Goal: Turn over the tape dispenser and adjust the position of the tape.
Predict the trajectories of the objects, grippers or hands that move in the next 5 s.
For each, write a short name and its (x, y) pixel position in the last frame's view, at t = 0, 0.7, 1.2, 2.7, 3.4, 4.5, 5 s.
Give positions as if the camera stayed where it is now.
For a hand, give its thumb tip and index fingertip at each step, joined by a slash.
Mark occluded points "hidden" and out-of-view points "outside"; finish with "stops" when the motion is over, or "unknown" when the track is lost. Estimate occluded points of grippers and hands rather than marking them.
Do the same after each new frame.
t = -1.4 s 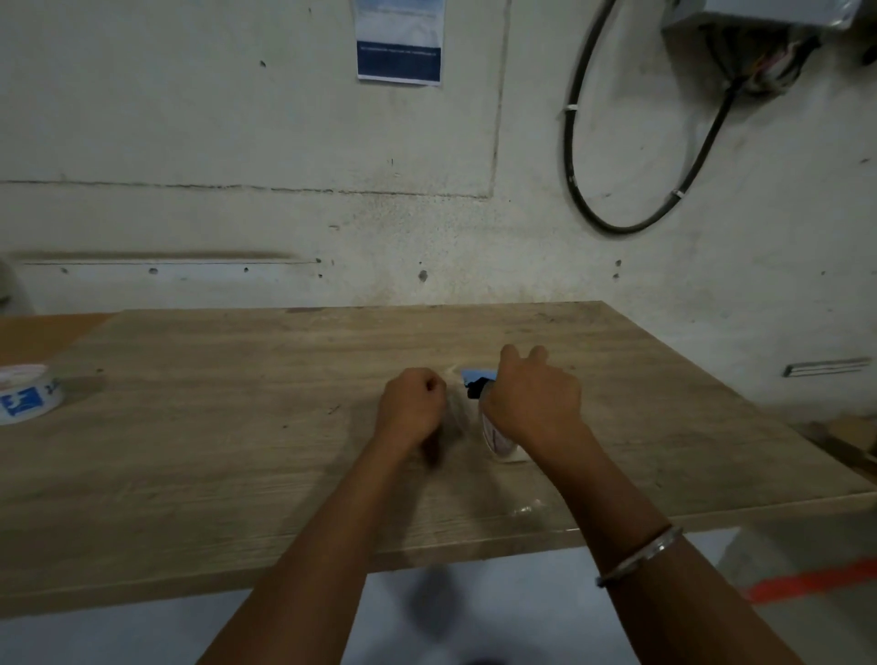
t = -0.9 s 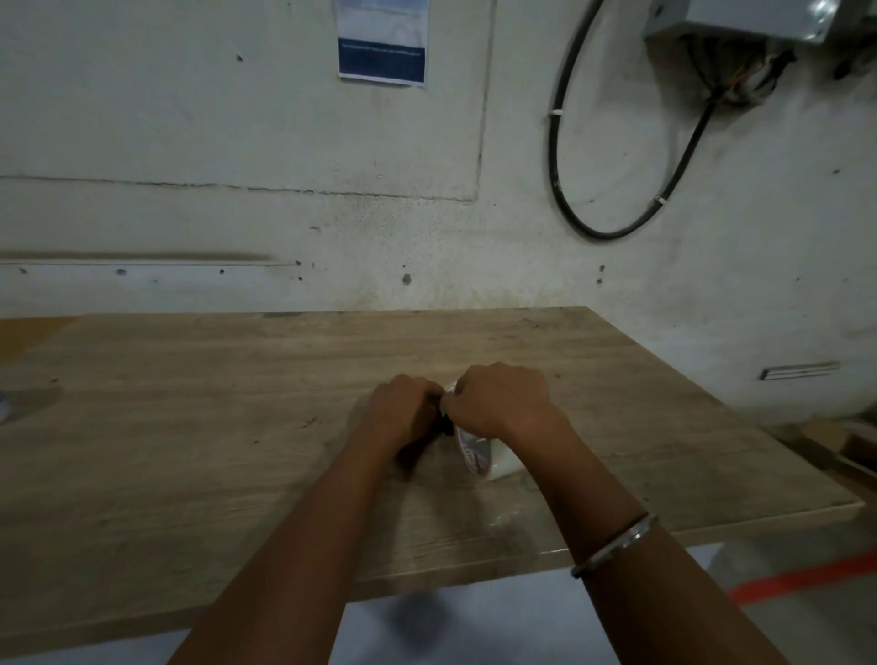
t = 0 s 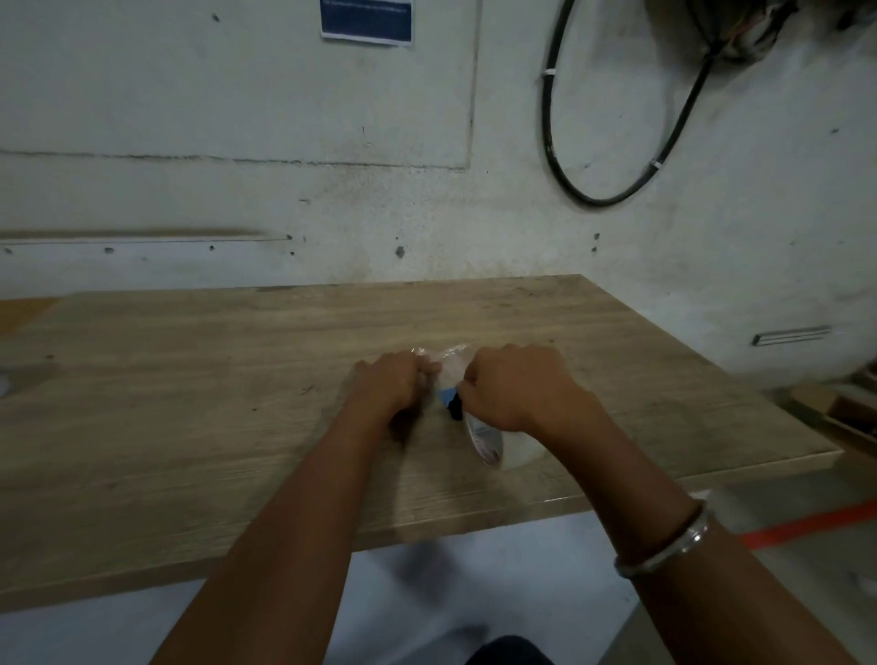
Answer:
blue tape dispenser with clear tape roll: (493, 425) (497, 427) (553, 513) (581, 613) (565, 607) (568, 631) (525, 571)
left hand: (428, 379)/(441, 368) (426, 400)/(455, 401) (453, 440)/(492, 444) (492, 536)/(535, 509) (532, 510)/(531, 486) (516, 443)/(517, 457) (389, 371)/(405, 392)
right hand: (457, 379)/(471, 376) (445, 387)/(467, 380) (491, 458)/(514, 458) (568, 663)/(564, 592) (543, 625)/(550, 578) (500, 587)/(505, 568) (489, 515)/(471, 523)

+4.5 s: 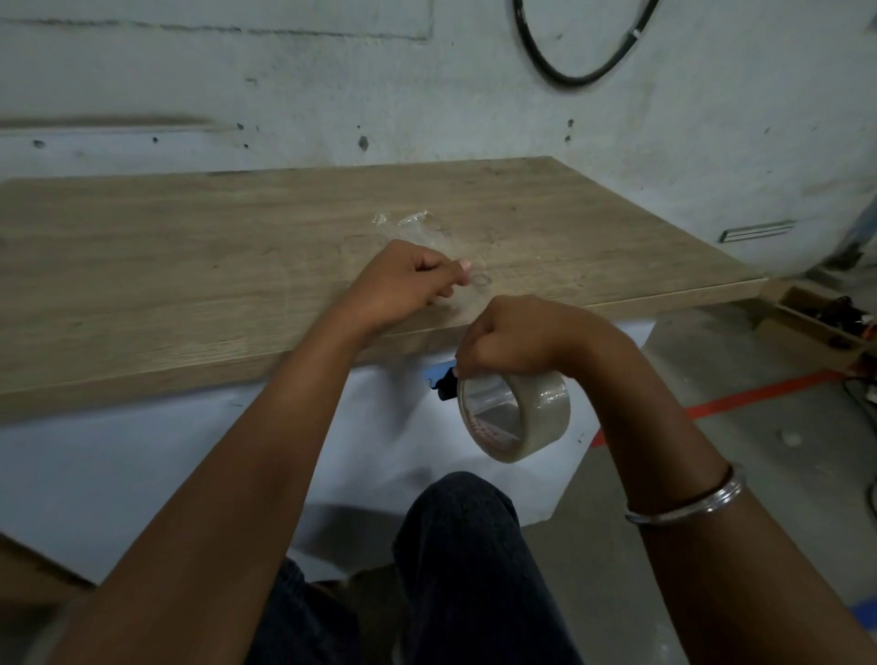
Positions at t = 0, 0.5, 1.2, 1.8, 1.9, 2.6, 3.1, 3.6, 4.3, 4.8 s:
blue tape dispenser with clear tape roll: (507, 403) (468, 350) (385, 251) (362, 218) (361, 218) (359, 237) (358, 237) (357, 233) stops
left hand: (464, 259)/(468, 278) (339, 196)/(356, 219) (322, 213)/(347, 231) (318, 197)/(330, 219) (319, 195)/(332, 221) (331, 190)/(337, 212) (364, 238)/(345, 215) (366, 239)/(347, 221) (374, 234)/(324, 203) (371, 246)/(348, 223)
right hand: (447, 369)/(456, 368) (433, 300)/(422, 323) (389, 199)/(377, 211) (370, 179)/(359, 187) (372, 182)/(361, 189) (387, 202)/(383, 217) (382, 211)/(379, 204) (391, 211)/(383, 226) (385, 208)/(380, 222) (398, 226)/(388, 229)

